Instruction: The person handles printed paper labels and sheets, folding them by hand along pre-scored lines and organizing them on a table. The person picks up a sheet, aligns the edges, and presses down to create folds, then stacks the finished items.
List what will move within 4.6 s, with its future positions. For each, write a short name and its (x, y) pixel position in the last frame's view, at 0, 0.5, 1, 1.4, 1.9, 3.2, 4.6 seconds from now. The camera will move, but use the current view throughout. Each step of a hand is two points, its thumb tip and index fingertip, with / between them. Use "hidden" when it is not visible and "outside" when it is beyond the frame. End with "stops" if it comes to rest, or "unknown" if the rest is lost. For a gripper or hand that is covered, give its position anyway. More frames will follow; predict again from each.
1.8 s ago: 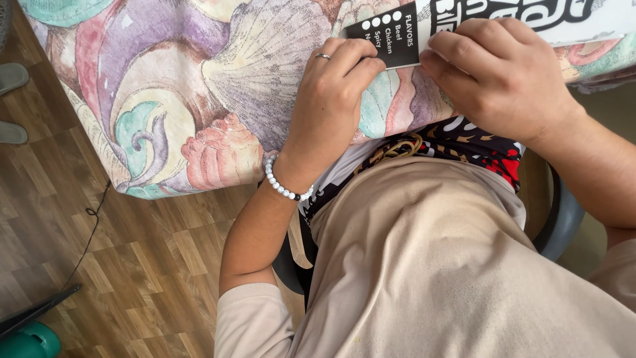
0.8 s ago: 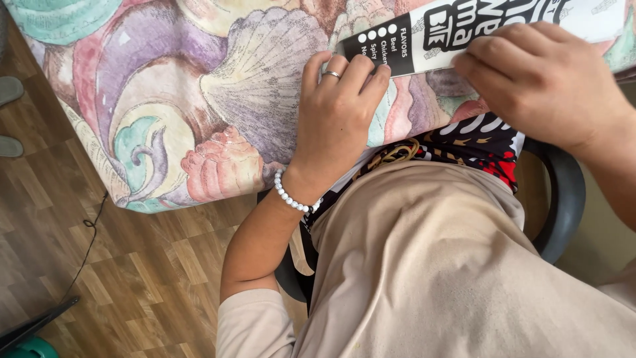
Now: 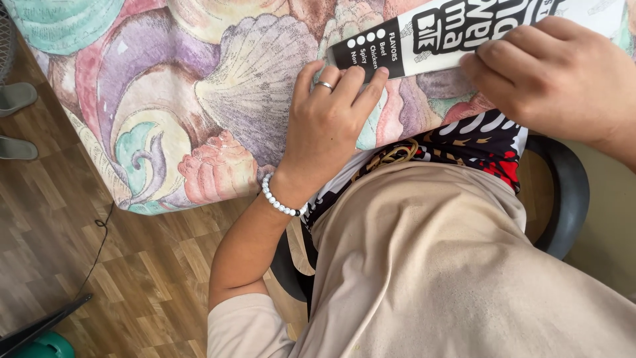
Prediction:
black-and-white printed shawarma paper wrapper: (474, 31) (470, 24) (469, 24) (470, 21) (473, 24) (464, 35) (477, 16)
left hand: (369, 85)/(382, 70) (369, 78)/(375, 76) (377, 77)/(384, 60) (370, 59)/(380, 61) (372, 78)/(381, 73) (381, 78)/(378, 81) (378, 72)/(386, 65)
right hand: (464, 72)/(474, 60) (443, 70)/(457, 50) (448, 54)/(453, 55) (440, 46)/(452, 52) (437, 67)/(435, 63) (550, 41)/(527, 48) (438, 62)/(434, 61)

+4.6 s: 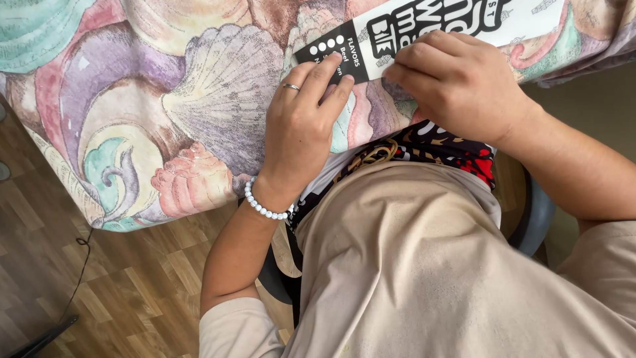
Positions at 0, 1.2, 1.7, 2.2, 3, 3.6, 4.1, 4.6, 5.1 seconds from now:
left hand: (340, 82)/(347, 75) (337, 82)/(348, 79) (359, 84)/(351, 74) (352, 84)/(352, 76) (356, 96)/(400, 59) (336, 75)/(367, 70) (348, 93)/(412, 62) (366, 75)/(409, 57) (368, 83)/(428, 57)
right hand: (397, 70)/(394, 69) (474, 47)/(462, 53) (397, 37)/(390, 29) (390, 8)/(403, 21) (457, 56)/(439, 57) (510, 44)/(492, 43) (474, 75)/(464, 53) outside (516, 9)/(499, 9)

